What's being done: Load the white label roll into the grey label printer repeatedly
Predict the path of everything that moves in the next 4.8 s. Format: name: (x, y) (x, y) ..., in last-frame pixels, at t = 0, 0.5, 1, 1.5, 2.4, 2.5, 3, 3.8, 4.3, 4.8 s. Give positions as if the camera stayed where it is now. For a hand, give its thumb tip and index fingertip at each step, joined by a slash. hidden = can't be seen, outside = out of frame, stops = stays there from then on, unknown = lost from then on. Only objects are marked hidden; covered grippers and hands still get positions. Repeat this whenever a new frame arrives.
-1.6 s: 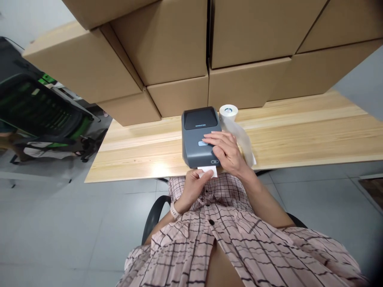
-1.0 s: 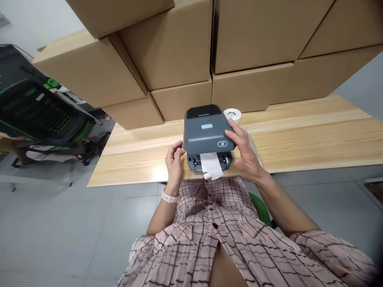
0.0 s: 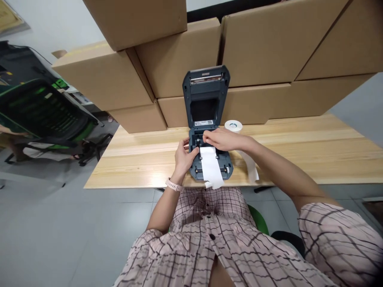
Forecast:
large white label roll: (233, 128) (233, 128) (233, 128) (233, 128) (206, 143) stops
small white label roll: (208, 151) (212, 150) (264, 146) (248, 146) stops
right hand: (206, 140)/(206, 143) (216, 154)/(202, 145) (264, 151)/(259, 139) (244, 138)/(235, 122) (211, 153)/(209, 141) (210, 154)/(208, 141) (207, 172)/(199, 159) (204, 185)/(198, 165) (230, 129)/(222, 125) (240, 82)/(217, 90)

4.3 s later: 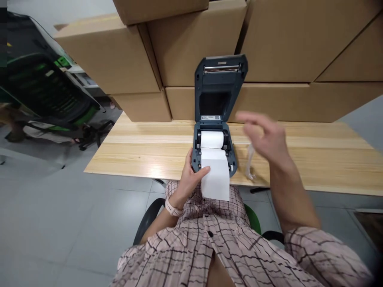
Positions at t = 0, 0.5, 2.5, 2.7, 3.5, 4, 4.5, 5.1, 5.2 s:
grey label printer: (214, 124) (216, 129) (213, 146) (211, 145) (214, 146) (217, 137) (214, 124) stops
left hand: (210, 164)/(194, 145) (208, 168)/(191, 147) (201, 181)/(200, 191) (178, 161)/(185, 166) (188, 162)/(189, 147) (184, 144)/(191, 125) (196, 143)/(194, 135) stops
right hand: (240, 125)/(232, 119) (260, 73)/(231, 81) (217, 162)/(214, 150) (205, 170)/(208, 154) (243, 162)/(238, 143) (247, 150)/(247, 122) (231, 90)/(247, 60) (208, 149)/(201, 134) (208, 149)/(199, 133)

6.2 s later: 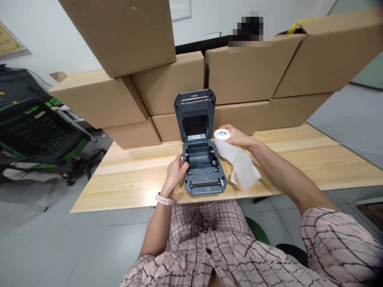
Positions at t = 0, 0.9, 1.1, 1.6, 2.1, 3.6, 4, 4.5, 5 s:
grey label printer: (200, 143) (200, 142) (200, 143) (199, 143) (199, 143) (202, 163) stops
small white label roll: hidden (263, 167) (201, 166) stops
left hand: (186, 164)/(187, 155) (186, 163)/(187, 155) (186, 163)/(187, 154) (186, 163)/(186, 154) (189, 161)/(185, 153) (204, 196)/(176, 173) (196, 176)/(178, 162) (191, 194)/(191, 194) (215, 200)/(213, 213)
right hand: (217, 145)/(219, 131) (266, 167)/(236, 163) (200, 169)/(190, 164) (200, 175)/(193, 174) (202, 191)/(194, 182) (217, 170)/(205, 164) (216, 175)/(205, 166) (217, 175)/(207, 170) (214, 176)/(203, 171)

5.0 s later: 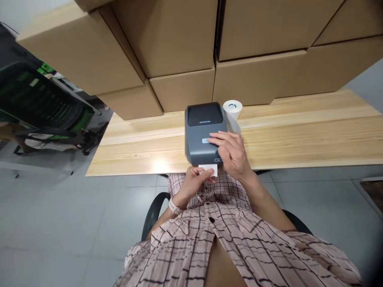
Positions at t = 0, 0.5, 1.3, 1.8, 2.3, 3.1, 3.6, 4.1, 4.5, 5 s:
grey label printer: (205, 135) (206, 135) (204, 112) stops
large white label roll: (232, 110) (232, 110) (232, 110) (232, 110) (232, 110) (231, 111) (210, 120) (204, 131) stops
small white label roll: (204, 136) (204, 136) (204, 136) (204, 137) (278, 140) (251, 131) stops
left hand: (216, 171)/(213, 182) (175, 153)/(179, 143) (197, 131)/(189, 117) (195, 132)/(188, 116) (192, 133)/(189, 115) (192, 135)/(186, 115) (191, 135)/(186, 116) (190, 134)/(187, 116) (190, 133)/(187, 117) (190, 132)/(189, 120)
right hand: (218, 147)/(206, 142) (225, 152)/(220, 131) (217, 60)/(235, 22) (200, 132)/(197, 136) (277, 141)/(261, 134) (232, 122)/(224, 106) (216, 131)/(207, 118) (199, 141)/(199, 130) (204, 158)/(196, 147) (200, 169)/(193, 154)

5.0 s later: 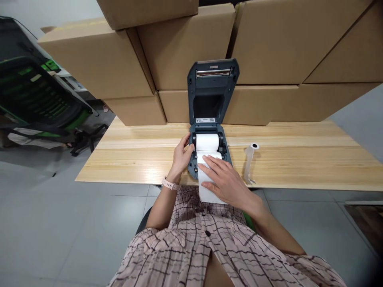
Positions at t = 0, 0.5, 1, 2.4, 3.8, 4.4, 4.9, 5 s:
grey label printer: (209, 125) (209, 125) (209, 125) (211, 149) (211, 149) (211, 150) (211, 148) (213, 147)
left hand: (194, 144)/(193, 132) (193, 144)/(193, 133) (194, 143)/(193, 133) (192, 165)/(182, 150) (218, 195)/(217, 198) (198, 173)/(188, 154) (197, 174)/(189, 153) (194, 169)/(189, 148)
right hand: (202, 182)/(196, 166) (198, 184)/(195, 169) (199, 186)/(196, 169) (237, 165)/(222, 153) (224, 164)/(218, 151) (224, 167)/(221, 150) (236, 167)/(233, 148) (240, 164)/(235, 143)

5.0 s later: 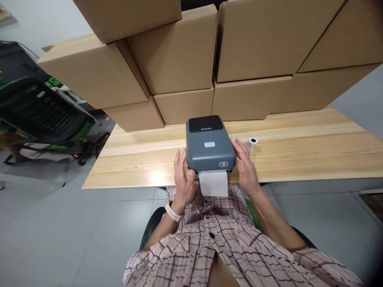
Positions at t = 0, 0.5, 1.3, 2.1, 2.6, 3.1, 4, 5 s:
grey label printer: (209, 145) (207, 127) (205, 125) stops
large white label roll: hidden (205, 141) (204, 142) (235, 119) (231, 125) stops
small white label roll: (253, 143) (253, 143) (253, 143) (253, 143) (253, 143) (233, 146) (205, 148) (207, 149)
left hand: (192, 169)/(186, 148) (193, 142)/(189, 129) (193, 149)/(193, 134) stops
right hand: (238, 160)/(231, 139) (223, 77)/(222, 53) (200, 151)/(198, 138) (232, 124)/(229, 100) (249, 132)/(247, 117) unknown

